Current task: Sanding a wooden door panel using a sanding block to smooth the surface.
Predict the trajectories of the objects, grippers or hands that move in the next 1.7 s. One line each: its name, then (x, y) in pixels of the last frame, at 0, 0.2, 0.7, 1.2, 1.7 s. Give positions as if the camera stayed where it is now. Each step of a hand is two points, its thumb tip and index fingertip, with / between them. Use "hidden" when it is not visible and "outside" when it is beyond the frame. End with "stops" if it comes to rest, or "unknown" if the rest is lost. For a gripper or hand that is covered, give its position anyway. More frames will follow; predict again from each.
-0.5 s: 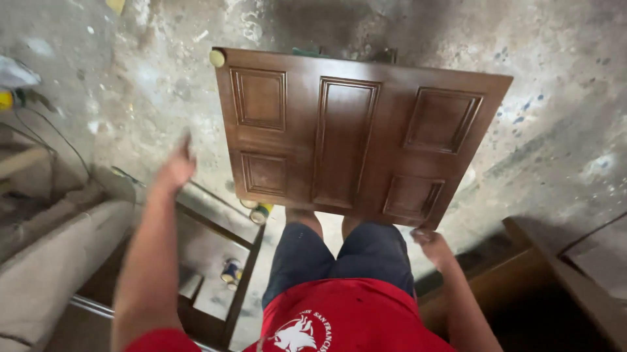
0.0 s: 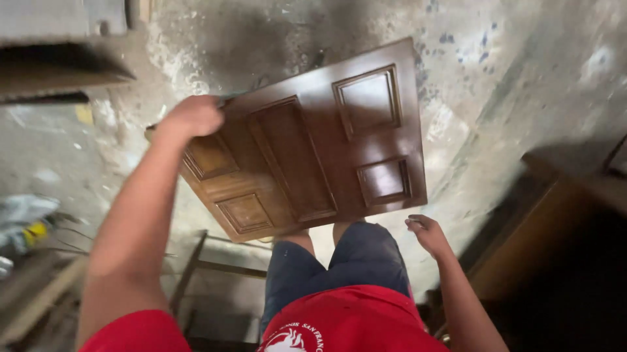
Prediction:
gray-green sandpaper piece: (222, 102) (288, 108) (484, 128) (410, 65) (440, 256)
left hand: (216, 116)/(215, 112) (295, 88)/(288, 86) (505, 112)/(514, 112) (327, 151)/(323, 113) (232, 207)/(203, 196)
right hand: (404, 221)/(407, 217) (396, 227)/(398, 223) (475, 152)/(486, 146) (425, 89)/(434, 89) (437, 249)/(441, 254)

